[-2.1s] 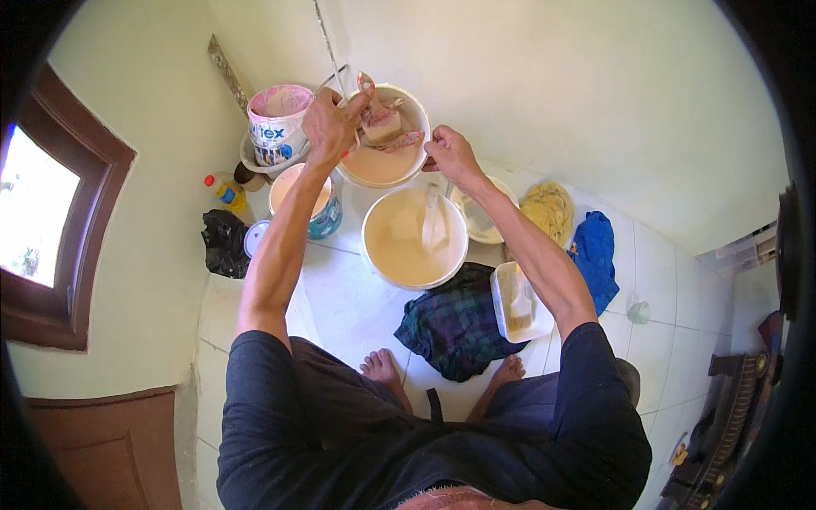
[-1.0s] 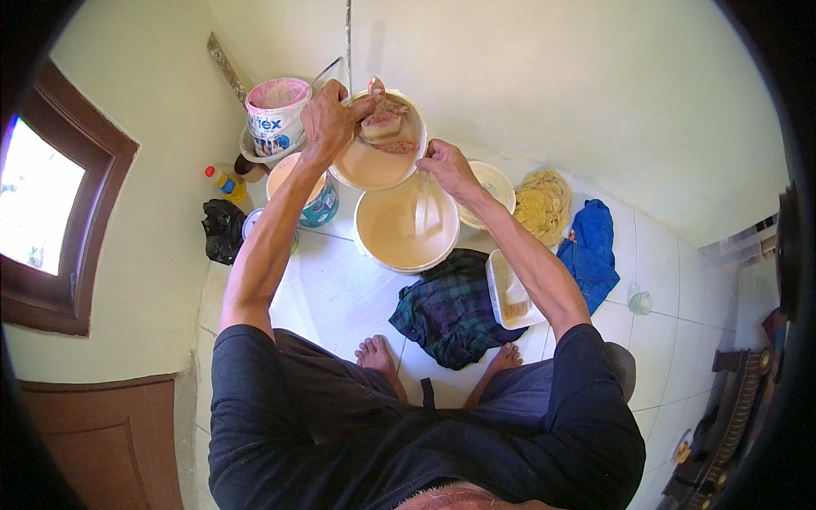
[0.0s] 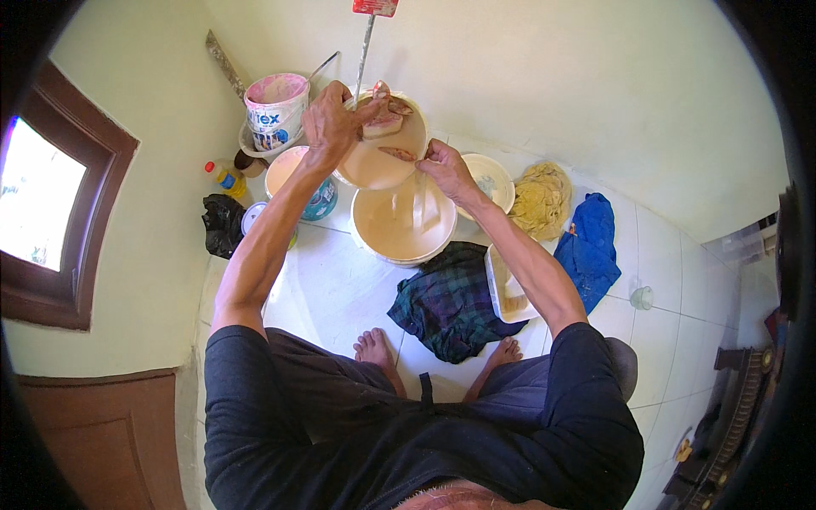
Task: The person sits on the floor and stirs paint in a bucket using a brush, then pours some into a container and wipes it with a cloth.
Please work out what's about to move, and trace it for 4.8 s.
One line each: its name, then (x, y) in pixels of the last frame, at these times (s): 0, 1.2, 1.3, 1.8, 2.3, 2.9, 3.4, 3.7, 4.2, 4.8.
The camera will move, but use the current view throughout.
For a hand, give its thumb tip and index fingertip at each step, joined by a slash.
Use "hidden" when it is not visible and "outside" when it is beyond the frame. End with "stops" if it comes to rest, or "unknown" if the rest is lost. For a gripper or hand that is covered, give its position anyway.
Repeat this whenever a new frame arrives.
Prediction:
white bucket with red print holding a roller and brushes: (380, 140) (369, 128) (366, 130) (373, 134) (371, 145) (369, 139) stops
white-handled stirring brush: (423, 204) (423, 204) (423, 204) (423, 204) (423, 204) (426, 206) (405, 213) hidden hidden hidden
left hand: (382, 104)/(345, 105) (367, 91)/(330, 99) (363, 92)/(329, 103) (357, 97)/(334, 118) (352, 114)/(333, 138) (330, 107)/(299, 116) (319, 195)/(312, 206) (313, 209)/(305, 217) (299, 205)/(301, 211) (298, 209)/(302, 216)
right hand: (416, 164)/(416, 158) (403, 145)/(417, 151) (403, 138)/(417, 144) (408, 119)/(415, 128) (401, 123)/(409, 129) (424, 180)/(425, 173) (406, 204)/(404, 199) (421, 207)/(416, 198) (416, 199)/(416, 194) (416, 209)/(414, 201)

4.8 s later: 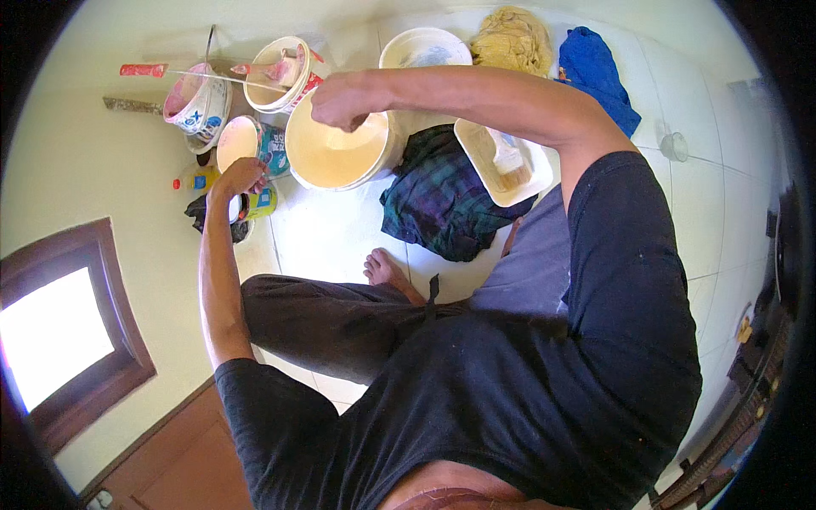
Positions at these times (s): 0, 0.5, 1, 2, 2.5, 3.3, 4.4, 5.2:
white-handled stirring brush: hidden (347, 124) (341, 129) (346, 141) hidden hidden (364, 96) (364, 96)
left hand: (260, 169)/(269, 172) (269, 159)/(273, 165) (274, 163)/(273, 173) (268, 162)/(272, 167) (265, 160)/(272, 162) (265, 157)/(267, 164) (255, 170)/(258, 178) (251, 184)/(253, 197)
right hand: (355, 118)/(349, 112) (346, 109)/(345, 101) (343, 111)/(348, 108) (339, 127)/(338, 118) (345, 131)/(339, 122) (345, 135)/(340, 126) (524, 11)/outside (667, 151)/(690, 161)

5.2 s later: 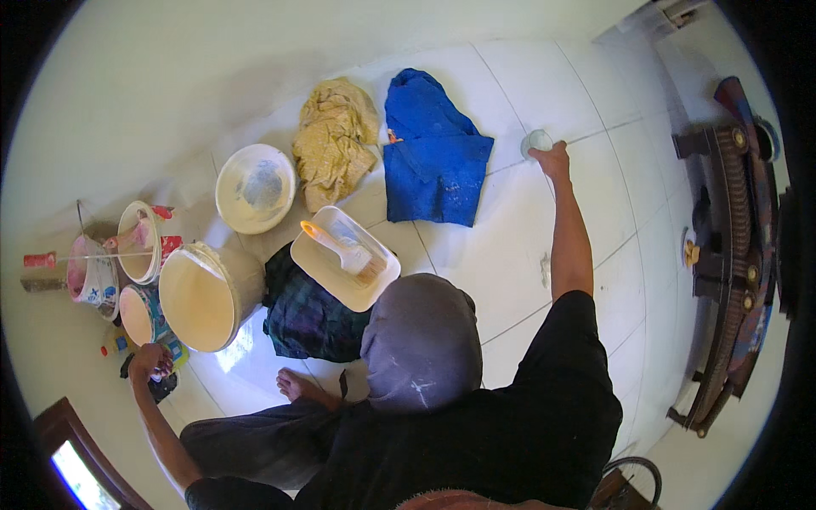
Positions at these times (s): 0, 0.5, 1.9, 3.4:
white-handled stirring brush: (201, 261) (201, 261) (201, 261) (215, 278)
small clear glass cup: (537, 144) (492, 96) (458, 81) hidden
left hand: (162, 349)/(168, 359) (168, 344)/(172, 357) (147, 270)/(152, 281) (157, 312)/(164, 310)
right hand: (528, 151)/(559, 145) (479, 106)/(517, 98) (199, 222)/(201, 211) (196, 268)/(199, 259)

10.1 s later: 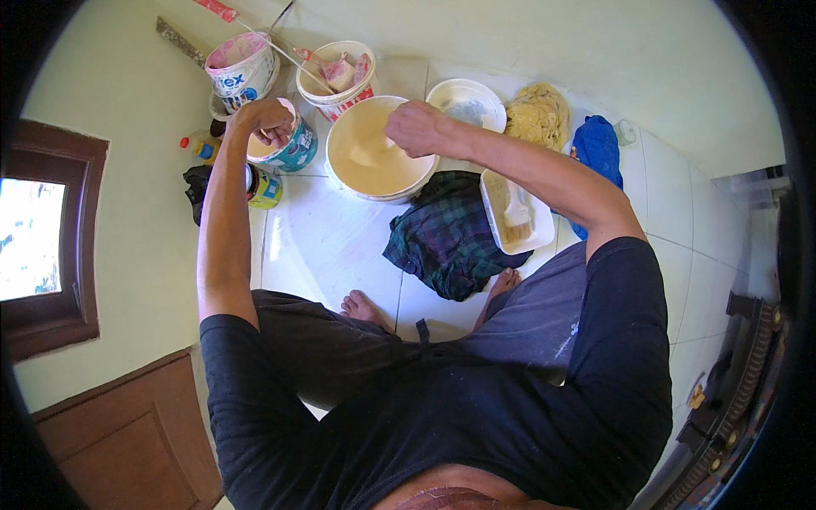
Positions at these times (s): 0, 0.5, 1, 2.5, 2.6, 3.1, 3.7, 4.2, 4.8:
white-handled stirring brush: (386, 144) (381, 151) (381, 157) (382, 150) (388, 157) (393, 160) (390, 143) (378, 153) (367, 161)
right hand: (406, 144)/(406, 139) (403, 146)/(404, 139) (404, 151)/(402, 146) (405, 150)/(403, 145) (412, 152)/(412, 147) (411, 144)/(411, 137) (409, 137)/(416, 131) (401, 146)/(404, 139) (396, 162)/(397, 155)

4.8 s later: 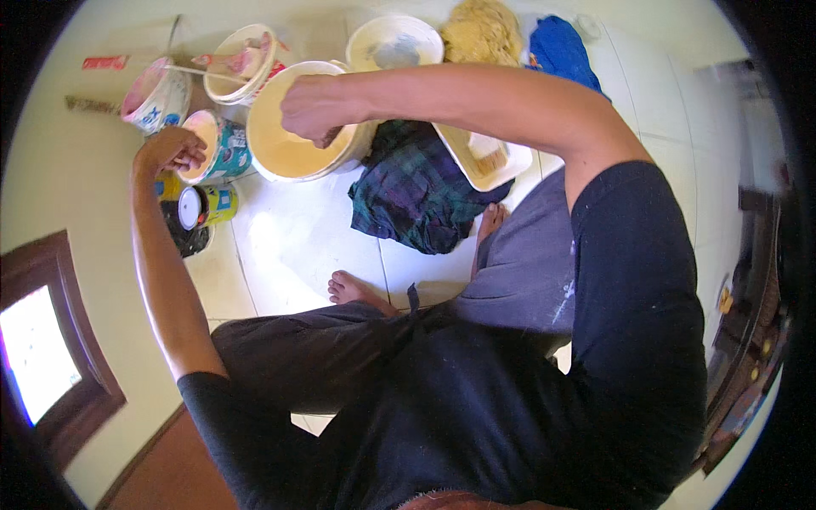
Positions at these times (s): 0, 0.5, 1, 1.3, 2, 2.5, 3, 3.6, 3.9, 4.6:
white-handled stirring brush: (298, 135) (298, 135) (303, 129) hidden hidden hidden hidden (311, 125) (324, 121) (305, 129)
left hand: (201, 136)/(204, 145) (209, 133)/(212, 140) (199, 146)/(196, 153) (208, 135)/(205, 141) (225, 7)/(225, 19) outside (172, 32)/(174, 41) (213, 136)/(209, 149) (243, 158)/(242, 169) (248, 151)/(262, 158)
right hand: (331, 126)/(330, 117) (333, 123)/(329, 118) (327, 123)/(323, 113) (322, 128)/(315, 123) (329, 115)/(328, 105) (332, 117)/(332, 107) (319, 121)/(317, 114) (330, 116)/(329, 110) (337, 110)/(337, 103) (329, 118)/(323, 112)

